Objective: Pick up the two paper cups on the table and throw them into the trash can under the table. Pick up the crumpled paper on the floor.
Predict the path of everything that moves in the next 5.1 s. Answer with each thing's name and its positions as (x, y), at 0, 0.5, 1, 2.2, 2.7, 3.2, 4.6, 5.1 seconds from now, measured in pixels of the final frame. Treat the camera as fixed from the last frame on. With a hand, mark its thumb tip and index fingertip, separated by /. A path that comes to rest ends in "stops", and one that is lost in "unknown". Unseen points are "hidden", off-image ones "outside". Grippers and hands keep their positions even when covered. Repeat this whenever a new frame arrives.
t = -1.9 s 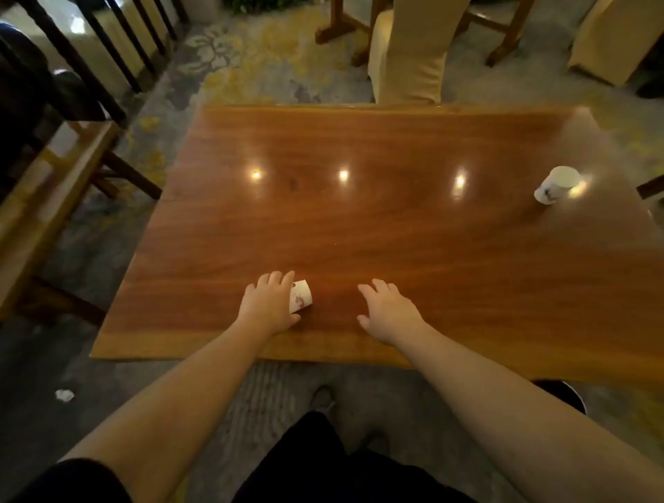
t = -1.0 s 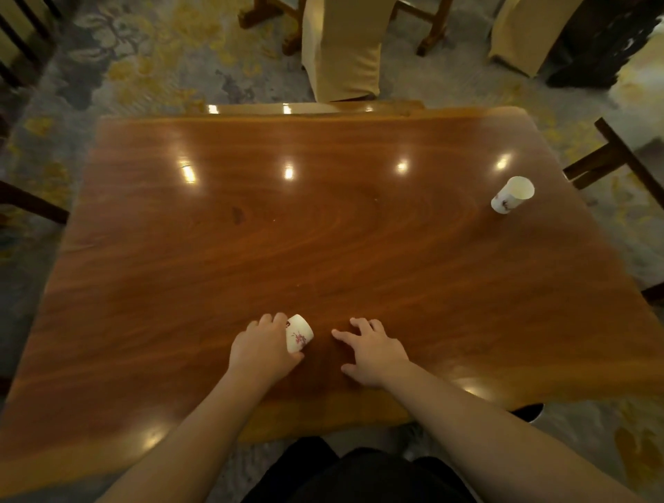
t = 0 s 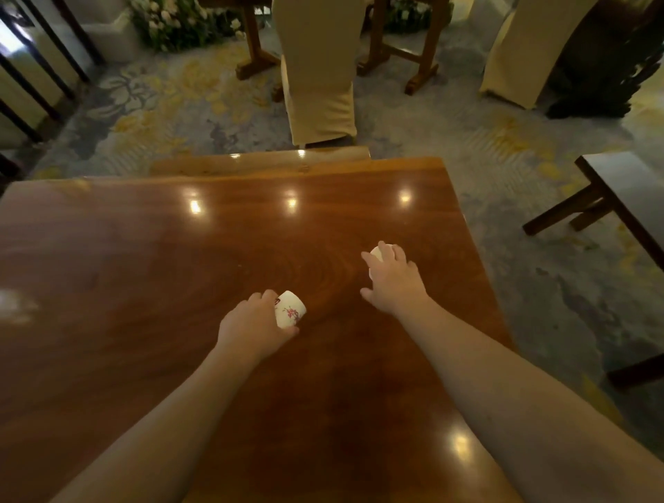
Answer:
white paper cup with red print: (287, 310) (288, 311) (221, 365) outside outside outside hidden hidden
white paper cup with red print: (378, 259) (373, 270) (328, 347) outside outside outside hidden hidden
left hand: (300, 327)/(275, 296) (300, 327)/(276, 299) (232, 387)/(209, 345) outside outside outside/(422, 498) outside outside
right hand: (363, 289)/(366, 251) (373, 282)/(372, 253) (323, 363)/(324, 326) outside outside outside outside outside

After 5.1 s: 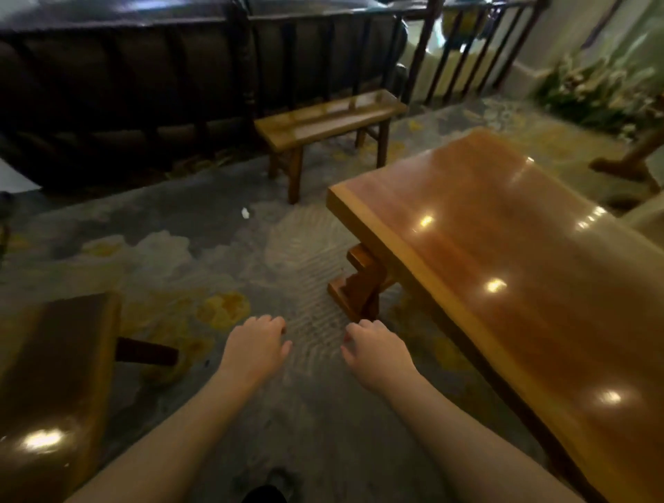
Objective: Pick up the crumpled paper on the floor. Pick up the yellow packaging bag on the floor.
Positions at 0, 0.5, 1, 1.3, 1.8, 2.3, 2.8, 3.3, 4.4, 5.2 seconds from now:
crumpled white paper: (245, 213) (245, 213) (245, 213) (245, 213) (245, 213) (245, 213) (242, 212) (239, 183) (358, 93) (441, 63)
left hand: (293, 341)/(282, 333) (219, 221)/(214, 217) (223, 138)/(218, 138) (222, 139)/(218, 138) (233, 179)/(230, 173) (249, 214)/(243, 211) (241, 213)/(240, 216) (239, 186)/(238, 185) (355, 93)/(355, 90) (438, 59)/(438, 59)
right hand: (341, 341)/(343, 332) (264, 218)/(267, 217) (254, 144)/(258, 145) (247, 142)/(251, 144) (257, 183)/(260, 185) (267, 227)/(269, 216) (264, 234)/(269, 217) (264, 201)/(268, 201) (378, 104)/(386, 107) (446, 71)/(452, 75)

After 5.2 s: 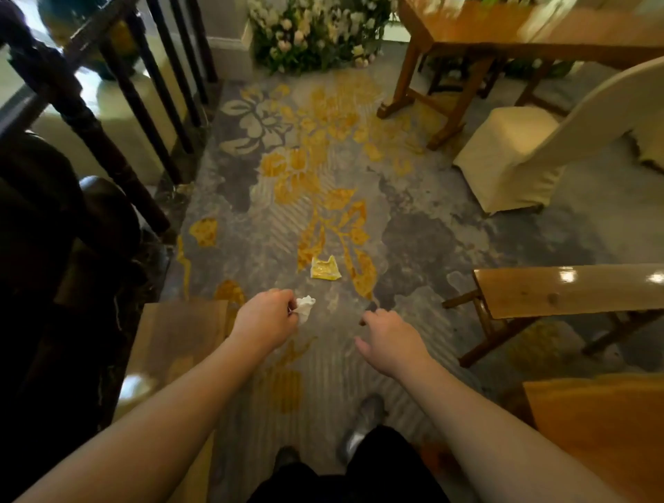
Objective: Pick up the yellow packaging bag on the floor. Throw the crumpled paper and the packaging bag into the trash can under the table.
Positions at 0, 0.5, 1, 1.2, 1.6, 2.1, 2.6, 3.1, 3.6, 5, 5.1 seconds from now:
crumpled white paper: (304, 307) (322, 220) (309, 252) (305, 262) (298, 273) (297, 237) (336, 157) (493, 251) outside hidden hidden
yellow packaging bag: (325, 269) (325, 269) (325, 269) (325, 269) (320, 268) (323, 247) (377, 177) (549, 309) outside hidden hidden
left hand: (294, 312)/(293, 312) (313, 234)/(312, 234) (304, 260)/(304, 261) (301, 268)/(301, 269) (295, 280)/(294, 280) (294, 246)/(292, 247) (333, 172)/(329, 173) (473, 262)/(473, 259) outside unknown
right hand: (354, 339)/(362, 324) (354, 234)/(358, 227) (327, 262)/(329, 256) (326, 271)/(327, 263) (324, 274)/(323, 269) (328, 250)/(326, 249) (375, 185)/(378, 185) (538, 325)/(539, 325) outside unknown

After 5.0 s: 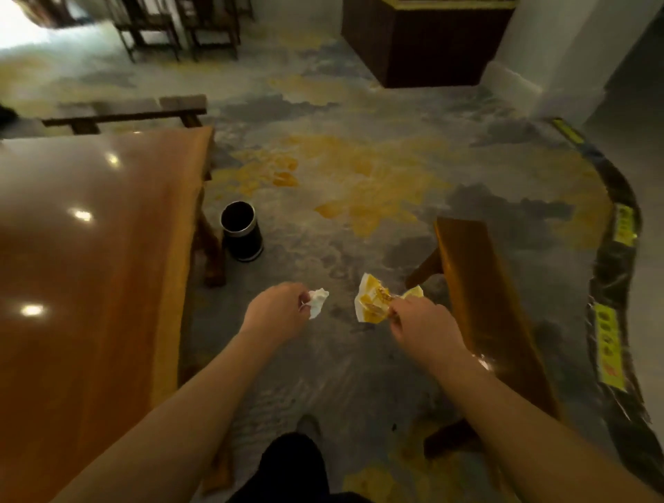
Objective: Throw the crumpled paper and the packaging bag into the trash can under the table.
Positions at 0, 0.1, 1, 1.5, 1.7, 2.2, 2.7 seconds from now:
crumpled white paper: (316, 302) (310, 282) (293, 153) (269, 152) (253, 159) (237, 175) (239, 206)
yellow packaging bag: (382, 300) (370, 278) (325, 131) (288, 129) (270, 137) (249, 158) (241, 196)
left hand: (306, 304)/(308, 301) (300, 286)/(301, 283) (291, 156)/(289, 154) (270, 155)/(267, 154) (254, 162)/(253, 162) (239, 177)/(238, 177) (240, 208)/(240, 209)
right hand: (392, 315)/(394, 315) (382, 291)/(384, 291) (335, 141)/(338, 140) (296, 130)/(296, 131) (280, 137)/(278, 137) (254, 157)/(255, 158) (246, 191)/(245, 193)

